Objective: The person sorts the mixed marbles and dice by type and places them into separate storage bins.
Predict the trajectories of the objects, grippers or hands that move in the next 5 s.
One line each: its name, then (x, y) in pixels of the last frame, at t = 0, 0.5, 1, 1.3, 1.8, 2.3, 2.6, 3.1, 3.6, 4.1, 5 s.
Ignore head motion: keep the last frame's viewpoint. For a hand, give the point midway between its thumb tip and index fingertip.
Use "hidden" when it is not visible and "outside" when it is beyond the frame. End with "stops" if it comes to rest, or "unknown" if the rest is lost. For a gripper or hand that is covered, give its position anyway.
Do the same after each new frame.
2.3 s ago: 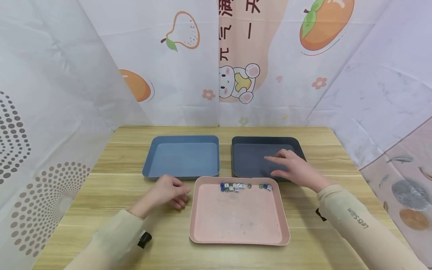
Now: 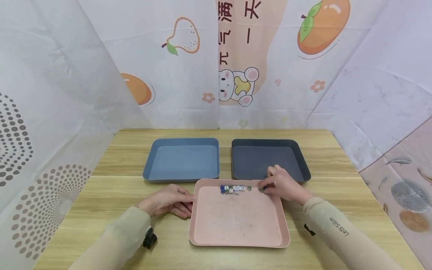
green glass marble: (261, 189) (260, 188) (261, 180) (267, 165) (273, 147) (275, 143) (272, 145) (271, 152) (270, 156) (270, 155) hidden
right hand: (261, 193) (260, 195) (262, 183) (266, 167) (273, 146) (274, 142) (272, 146) (270, 151) (269, 155) (269, 156) (274, 145)

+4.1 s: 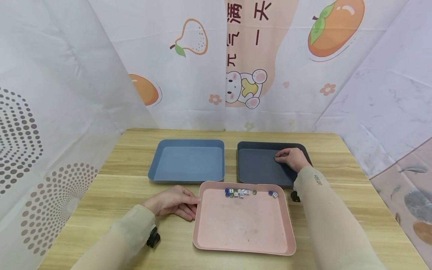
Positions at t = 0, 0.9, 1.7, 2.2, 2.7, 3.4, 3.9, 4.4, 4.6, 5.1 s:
green glass marble: (276, 159) hidden (299, 155) stops
right hand: (276, 159) (281, 148) (273, 166) (271, 181) (271, 192) (272, 198) stops

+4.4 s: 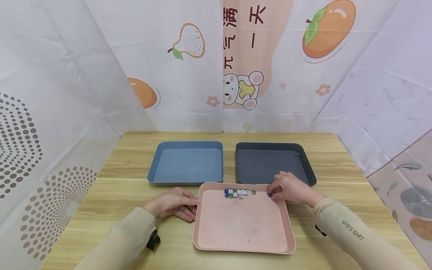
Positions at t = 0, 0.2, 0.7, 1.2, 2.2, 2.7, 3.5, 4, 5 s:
blue glass marble: (270, 194) (270, 195) (270, 195) (267, 193) (272, 159) (272, 151) (271, 152) (269, 155) (267, 159)
right hand: (270, 198) (270, 198) (271, 199) (267, 197) (272, 161) (272, 152) (271, 152) (269, 155) (267, 159)

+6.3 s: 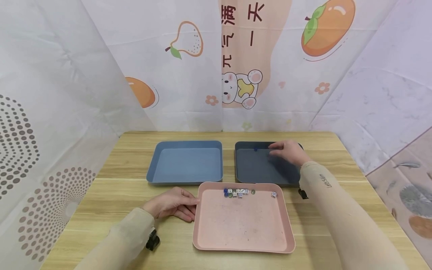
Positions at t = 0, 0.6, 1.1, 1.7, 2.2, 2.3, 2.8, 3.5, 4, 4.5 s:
right hand: (269, 151) (281, 145) (284, 145) (269, 154) (260, 164) (259, 166) (257, 176) (254, 188) (254, 194) (255, 196)

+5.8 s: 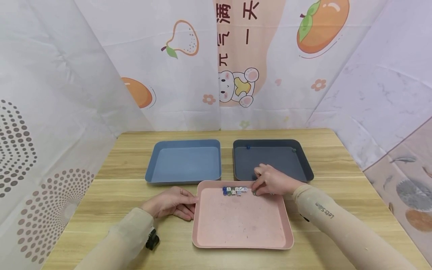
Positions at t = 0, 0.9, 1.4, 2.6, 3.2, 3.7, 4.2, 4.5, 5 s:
green glass marble: (254, 192) (254, 188) (260, 176) (266, 157) (272, 154) (274, 155) (271, 158) stops
right hand: (253, 196) (255, 190) (260, 178) (267, 158) (272, 153) (274, 155) (272, 157) stops

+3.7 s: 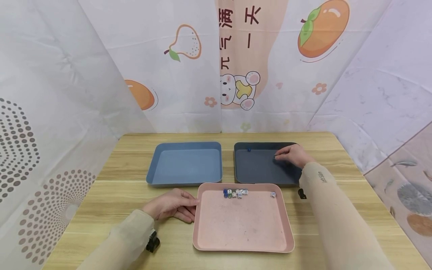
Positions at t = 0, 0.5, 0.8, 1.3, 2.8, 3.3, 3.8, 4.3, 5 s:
right hand: (275, 158) (272, 160) (271, 161) (272, 161) (288, 148) (289, 170) (288, 194) (282, 201) (284, 201)

